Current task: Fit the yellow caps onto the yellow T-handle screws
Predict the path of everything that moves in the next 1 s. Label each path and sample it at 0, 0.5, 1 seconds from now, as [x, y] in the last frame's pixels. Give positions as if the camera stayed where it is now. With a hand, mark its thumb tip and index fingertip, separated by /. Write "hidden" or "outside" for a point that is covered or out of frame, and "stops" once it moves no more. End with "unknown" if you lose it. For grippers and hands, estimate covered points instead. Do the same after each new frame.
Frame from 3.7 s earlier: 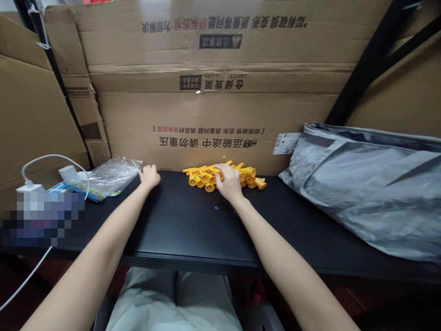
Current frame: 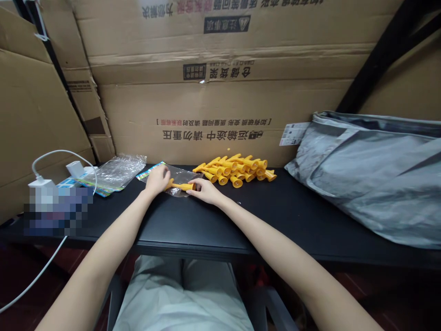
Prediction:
clear plastic bag with blue header: [172, 179] [175, 179] [184, 180]
yellow T-handle screw: [181, 187] [180, 181] [186, 179]
left hand: [168, 174]/[169, 173] [151, 178]/[153, 172] [163, 179]/[163, 174]

